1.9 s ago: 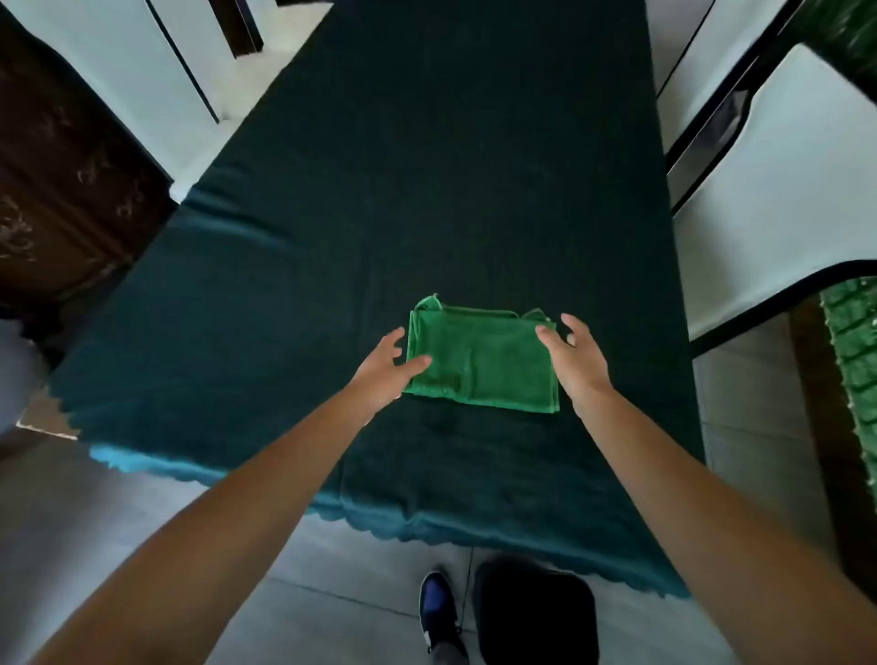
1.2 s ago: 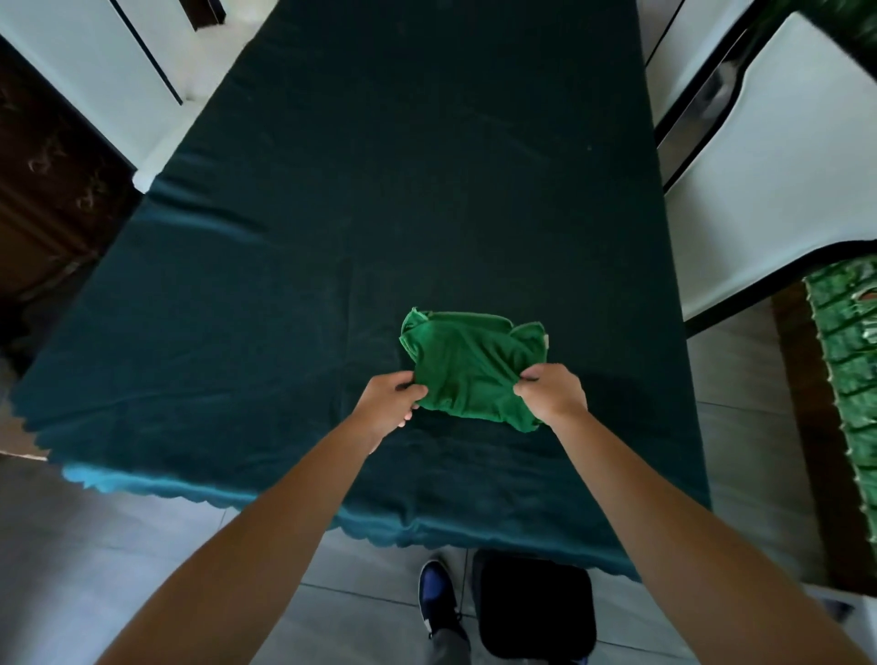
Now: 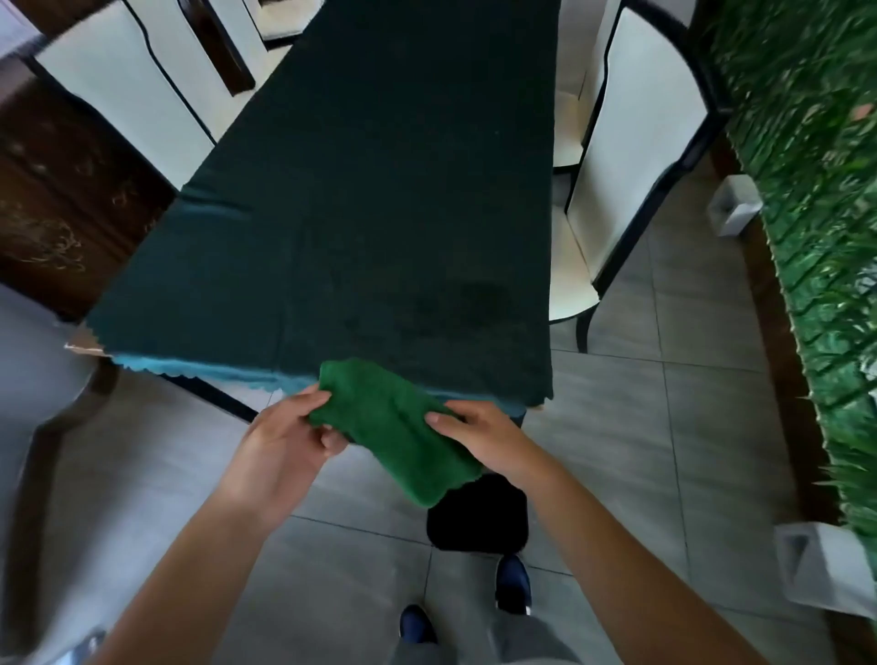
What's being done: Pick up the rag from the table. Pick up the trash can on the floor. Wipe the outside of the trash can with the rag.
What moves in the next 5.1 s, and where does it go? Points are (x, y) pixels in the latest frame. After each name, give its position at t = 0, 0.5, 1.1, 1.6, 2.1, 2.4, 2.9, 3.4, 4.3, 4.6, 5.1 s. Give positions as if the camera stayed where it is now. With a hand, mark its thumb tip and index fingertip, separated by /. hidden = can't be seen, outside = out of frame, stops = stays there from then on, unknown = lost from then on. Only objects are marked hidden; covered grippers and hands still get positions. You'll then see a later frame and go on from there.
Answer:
green rag: (395, 428) (381, 638) outside outside (544, 618) (537, 592) (539, 582) (518, 572) (522, 568) (522, 555) (518, 558)
black trash can: (478, 513) (478, 513) (478, 513) (478, 513) (478, 513) (475, 517) (467, 537) (490, 564) (490, 564) (487, 560) (480, 559)
left hand: (331, 396)/(353, 390) (343, 639)/(367, 630) outside outside (475, 584)/(475, 554) (478, 566)/(476, 545) (462, 537)/(457, 541) (466, 558)/(464, 540) (466, 556)/(473, 559) (464, 561)/(466, 553) (454, 557)/(467, 559)
right hand: (424, 412)/(417, 417) (416, 568)/(407, 580) outside outside/(521, 664) (551, 595)/(545, 594) (554, 572)/(536, 569) (558, 560)/(539, 553) (515, 568)/(517, 551) (517, 564)/(528, 548) (522, 547)/(532, 531) (513, 549)/(525, 535)

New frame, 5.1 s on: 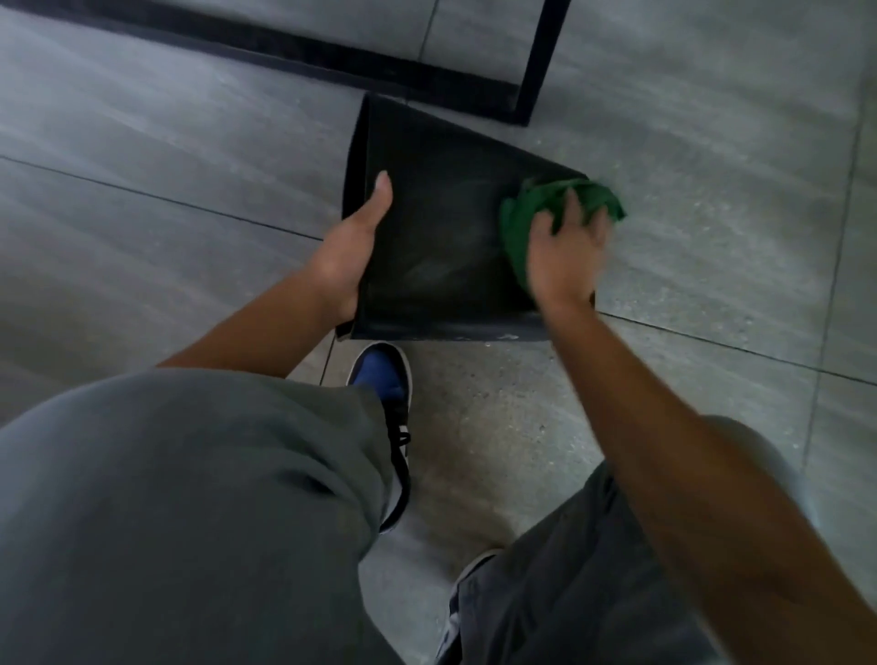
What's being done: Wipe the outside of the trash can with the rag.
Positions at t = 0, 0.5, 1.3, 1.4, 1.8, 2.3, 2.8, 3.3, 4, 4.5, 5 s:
green rag: (551, 226) (424, 249) (521, 232) (429, 240) (547, 233) (503, 245) (565, 279) (577, 290) (571, 298) (589, 291) (642, 287)
black trash can: (459, 226) (445, 211) (445, 214) (454, 213) (449, 216) (450, 215) (453, 205) (471, 206) (468, 217) (446, 262) (443, 259)
left hand: (389, 178)/(426, 206) (386, 165)/(438, 201) (374, 176)/(421, 198) (388, 181)/(442, 204) (379, 177)/(414, 204) (385, 164)/(421, 199) (402, 125)/(410, 160) (412, 258)/(419, 175) (435, 255)/(440, 233) (526, 124)/(464, 147) (401, 152)/(411, 171)
right hand: (542, 209)/(571, 193) (439, 219)/(463, 183) (521, 212)/(540, 165) (419, 210)/(442, 156) (564, 198)/(578, 177) (496, 217)/(506, 185) (594, 224)/(601, 220) (609, 233)/(615, 228) (591, 239)/(597, 231) (603, 223)/(618, 199) (687, 218)/(672, 222)

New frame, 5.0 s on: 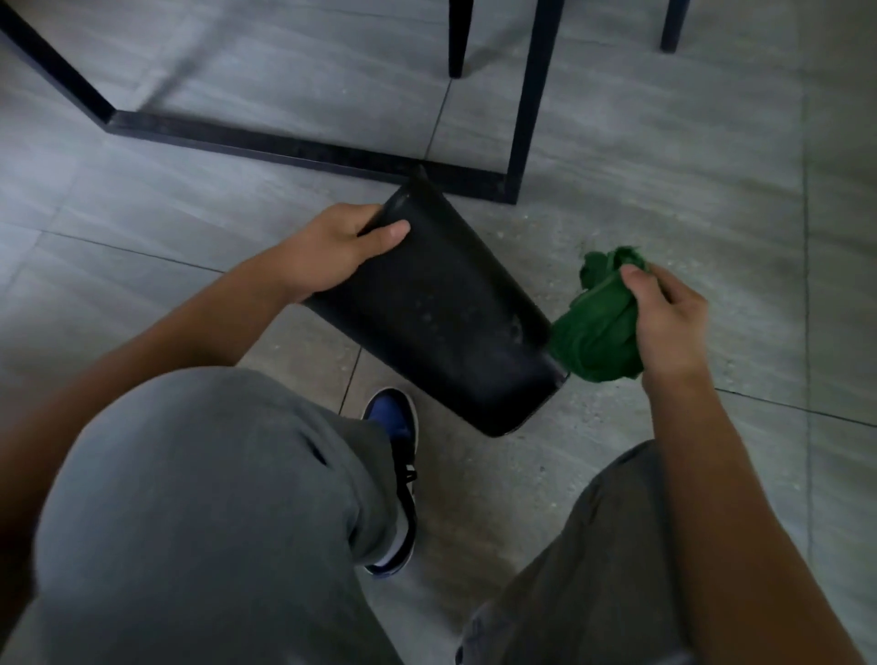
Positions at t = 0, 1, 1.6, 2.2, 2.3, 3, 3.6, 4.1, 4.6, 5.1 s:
green rag: (600, 321) (562, 320) (539, 299) (393, 285) (441, 299) (445, 274) (437, 286) (499, 285) (447, 284) (582, 311)
black trash can: (438, 304) (463, 289) (467, 290) (466, 287) (455, 287) (469, 272) (454, 283) (450, 273) (476, 269) (477, 277)
left hand: (403, 224)/(411, 236) (376, 210)/(402, 235) (390, 224)/(415, 238) (371, 217)/(407, 246) (358, 218)/(395, 240) (403, 181)/(431, 223) (380, 212)/(409, 230) (387, 200)/(409, 212) (403, 194)/(427, 213) (437, 264)/(448, 243)
right hand: (627, 265)/(617, 269) (578, 286)/(601, 278) (541, 256)/(568, 247) (380, 270)/(400, 260) (445, 262)/(466, 255) (444, 248)/(465, 248) (442, 239)/(465, 235) (507, 234)/(532, 230) (443, 245)/(469, 241) (596, 263)/(627, 265)

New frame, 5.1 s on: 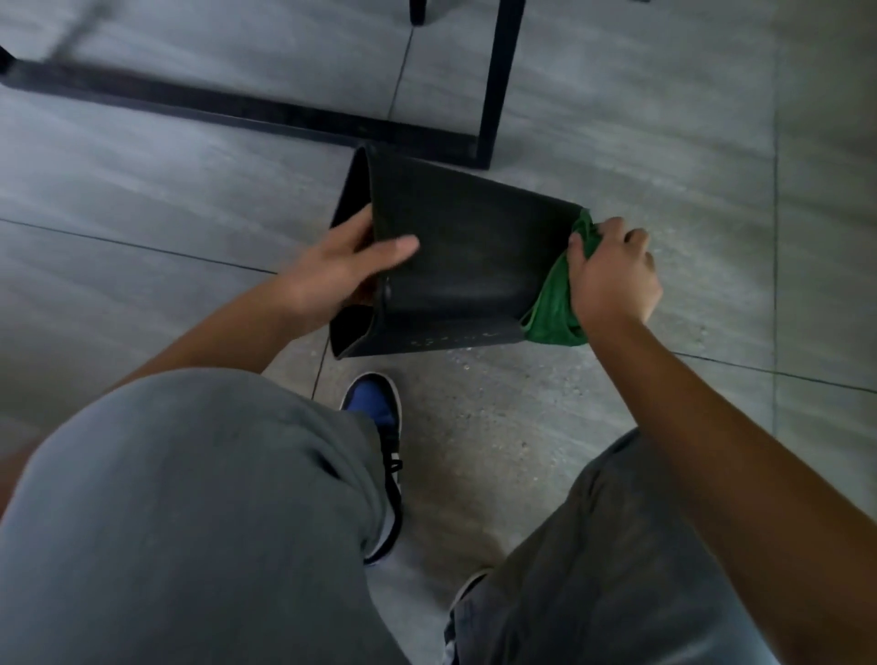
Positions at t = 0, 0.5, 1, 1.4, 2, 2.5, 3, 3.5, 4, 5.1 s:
green rag: (565, 285) (533, 262) (584, 293) (583, 292) (552, 293) (576, 286) (531, 256) (521, 249) (481, 235) (415, 264)
black trash can: (455, 255) (440, 263) (445, 259) (428, 235) (423, 215) (426, 282) (420, 278) (418, 274) (424, 263) (430, 255)
left hand: (411, 242)/(421, 217) (403, 312)/(418, 267) (384, 291)/(397, 280) (406, 211)/(404, 114) (387, 225)/(396, 204) (355, 241)/(368, 254) (346, 233)/(365, 255) (351, 244)/(364, 258) (360, 245)/(375, 254) (356, 225)/(368, 259)
right hand: (579, 235)/(610, 235) (518, 215)/(536, 192) (598, 238)/(616, 239) (618, 235)/(605, 261) (588, 237)/(569, 252) (605, 237)/(597, 250) (530, 243)/(555, 237) (515, 254)/(533, 243) (474, 234)/(500, 213) (404, 258)/(417, 234)

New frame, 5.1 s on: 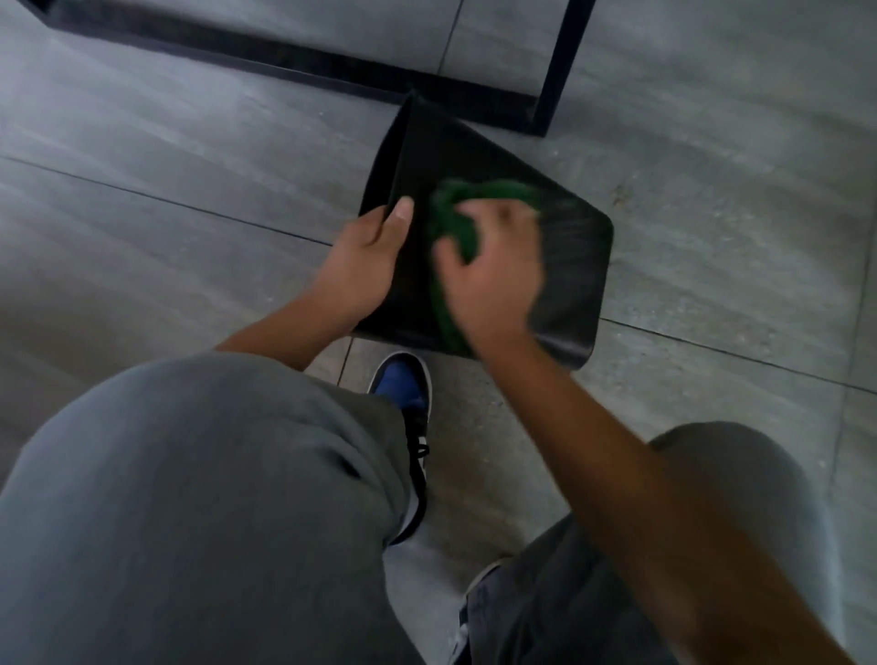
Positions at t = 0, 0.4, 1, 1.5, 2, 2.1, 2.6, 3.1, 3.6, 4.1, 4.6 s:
green rag: (463, 244) (404, 218) (539, 244) (434, 241) (558, 281) (457, 277) (501, 260) (541, 274) (471, 306) (554, 239) (588, 240)
black trash can: (482, 236) (480, 241) (467, 230) (479, 229) (458, 219) (459, 211) (457, 229) (459, 227) (460, 227) (456, 232) (457, 234)
left hand: (403, 199)/(413, 236) (386, 201)/(406, 251) (404, 196)/(419, 227) (391, 203)/(405, 241) (391, 191)/(411, 216) (399, 187)/(411, 229) (383, 206)/(400, 233) (386, 200)/(406, 225) (382, 203)/(391, 237) (388, 207)/(401, 234) (377, 207)/(392, 228)
right hand: (452, 237)/(468, 211) (403, 210)/(404, 175) (546, 221)/(564, 200) (439, 241)/(443, 210) (587, 253)/(614, 232) (456, 247)/(470, 213) (507, 234)/(524, 209) (562, 255)/(584, 236) (451, 273)/(456, 239) (547, 217)/(593, 193) (570, 239)/(587, 228)

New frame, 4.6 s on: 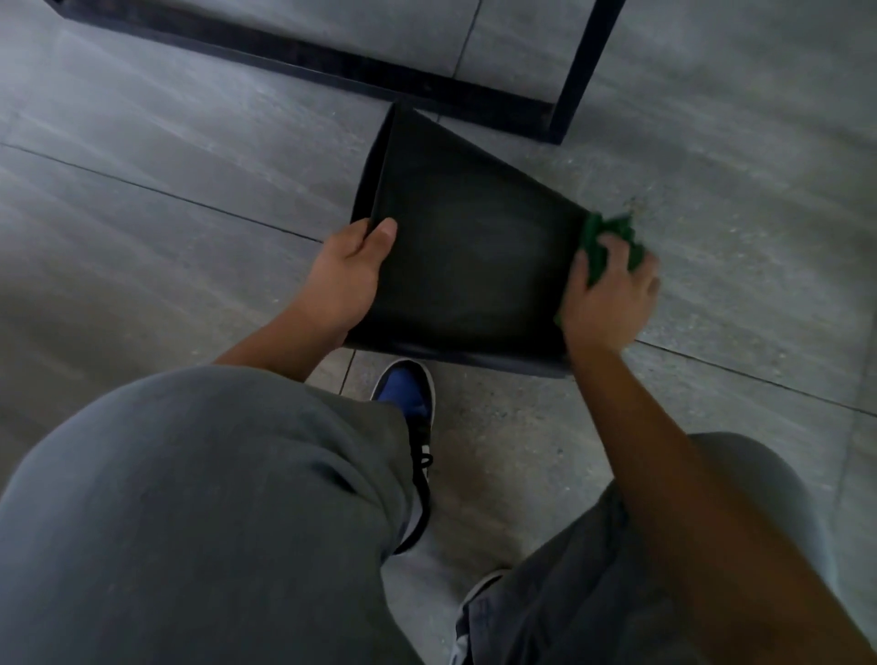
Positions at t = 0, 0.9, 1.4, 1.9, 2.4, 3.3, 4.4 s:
green rag: (600, 255) (491, 211) (610, 321) (634, 302) (607, 310) (615, 297) (502, 398)
black trash can: (469, 247) (474, 246) (474, 237) (489, 230) (511, 241) (505, 236) (507, 229)
left hand: (389, 218)/(404, 239) (393, 225)/(403, 249) (420, 221)/(430, 213) (477, 221)/(489, 171) (463, 259)/(476, 220) (441, 250)/(463, 225) (437, 250)/(426, 238)
right hand: (583, 254)/(600, 243) (474, 216)/(490, 195) (631, 279)/(632, 276) (671, 264)/(664, 260) (630, 260)/(628, 258) (616, 272)/(638, 247) (458, 372)/(456, 348)

